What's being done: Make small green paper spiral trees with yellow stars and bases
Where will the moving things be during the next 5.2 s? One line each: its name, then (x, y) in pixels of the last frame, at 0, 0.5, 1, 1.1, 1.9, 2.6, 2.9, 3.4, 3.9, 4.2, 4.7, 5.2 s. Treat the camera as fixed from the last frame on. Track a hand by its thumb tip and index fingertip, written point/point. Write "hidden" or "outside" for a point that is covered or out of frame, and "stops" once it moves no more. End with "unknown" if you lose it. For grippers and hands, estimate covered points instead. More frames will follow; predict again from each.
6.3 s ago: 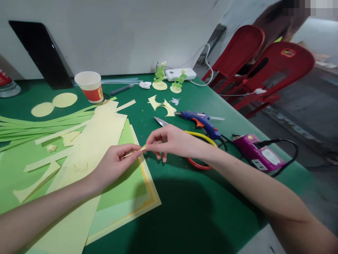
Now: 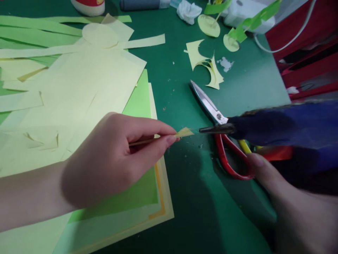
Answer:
thin stick with yellow paper tip: (182, 133) (181, 133) (181, 132) (182, 132) (192, 152) (194, 154) (192, 157) (194, 156) (193, 153) (193, 156) (193, 163) (194, 164)
blue hot glue gun: hidden hidden (331, 98) (297, 96) hidden hidden hidden hidden hidden hidden hidden hidden
left hand: (173, 140)/(175, 157) (175, 140)/(175, 157) (170, 138)/(175, 146) (171, 142)/(178, 146) (170, 157)/(185, 159) (177, 160)/(189, 162) (173, 162)/(184, 169) (177, 163)/(186, 169) (177, 162)/(187, 169) (178, 162)/(186, 175) (178, 166)/(186, 179) (176, 166)/(180, 185)

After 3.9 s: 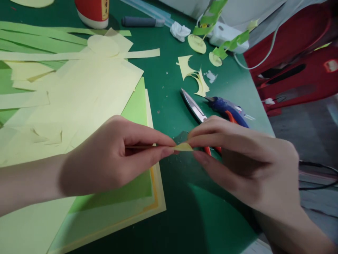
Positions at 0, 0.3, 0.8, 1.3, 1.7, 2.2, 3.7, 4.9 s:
thin stick with yellow paper tip: (182, 147) (182, 150) (182, 155) (182, 156) (181, 159) (181, 162) (182, 165) (182, 166)
left hand: (168, 154)/(177, 162) (170, 154)/(177, 166) (170, 158)/(176, 170) (168, 158)/(171, 175) (169, 160)/(174, 177) (171, 162)/(167, 182) (172, 164)/(161, 186) (171, 166)/(166, 186)
right hand: (193, 152)/(187, 153) (181, 156)/(186, 148) (182, 156)/(184, 160) (178, 160)/(187, 151) (183, 164)/(200, 156) (183, 162)/(201, 155) (178, 164)/(185, 163) unknown

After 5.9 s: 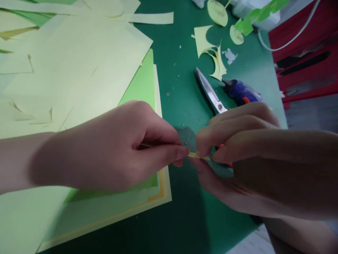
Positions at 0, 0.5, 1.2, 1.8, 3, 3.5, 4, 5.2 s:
thin stick with yellow paper tip: (194, 155) (192, 154) (195, 155) (197, 157) (198, 153) (201, 154) (200, 155) (199, 157)
left hand: (186, 152)/(153, 174) (186, 151)/(154, 178) (185, 156)/(159, 180) (190, 157)/(179, 172) (185, 151)/(177, 175) (185, 156)/(178, 180) (187, 156)/(175, 184) (187, 159)/(169, 187)

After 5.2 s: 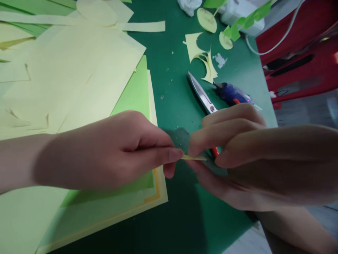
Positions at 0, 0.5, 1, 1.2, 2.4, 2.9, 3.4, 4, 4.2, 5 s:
thin stick with yellow paper tip: (190, 158) (189, 158) (186, 157) (192, 158) (191, 146) (191, 136) (190, 136) (190, 142) (187, 144) (184, 150)
left hand: (179, 160)/(162, 188) (182, 154)/(153, 188) (184, 154)/(161, 189) (184, 160)/(157, 191) (177, 151)/(168, 176) (178, 141)/(173, 163) (177, 140)/(173, 161) (174, 146)/(162, 172) (175, 146)/(160, 174) (180, 147)/(164, 180)

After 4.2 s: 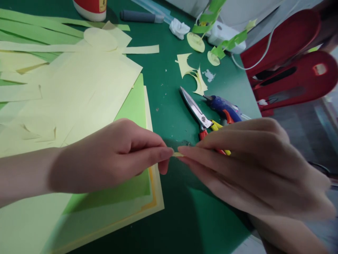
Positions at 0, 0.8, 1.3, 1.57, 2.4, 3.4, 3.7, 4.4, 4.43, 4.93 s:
thin stick with yellow paper tip: (178, 155) (177, 160) (180, 153) (179, 153) (183, 155) (180, 163) (185, 167) (183, 154) (181, 156) (175, 160)
left hand: (169, 155)/(156, 182) (172, 157)/(159, 187) (171, 157)/(162, 182) (171, 159)/(162, 184) (176, 148)/(167, 186) (177, 174)/(161, 199) (175, 175)/(158, 206) (178, 169)/(170, 186) (179, 169)/(169, 186) (176, 168)/(170, 189)

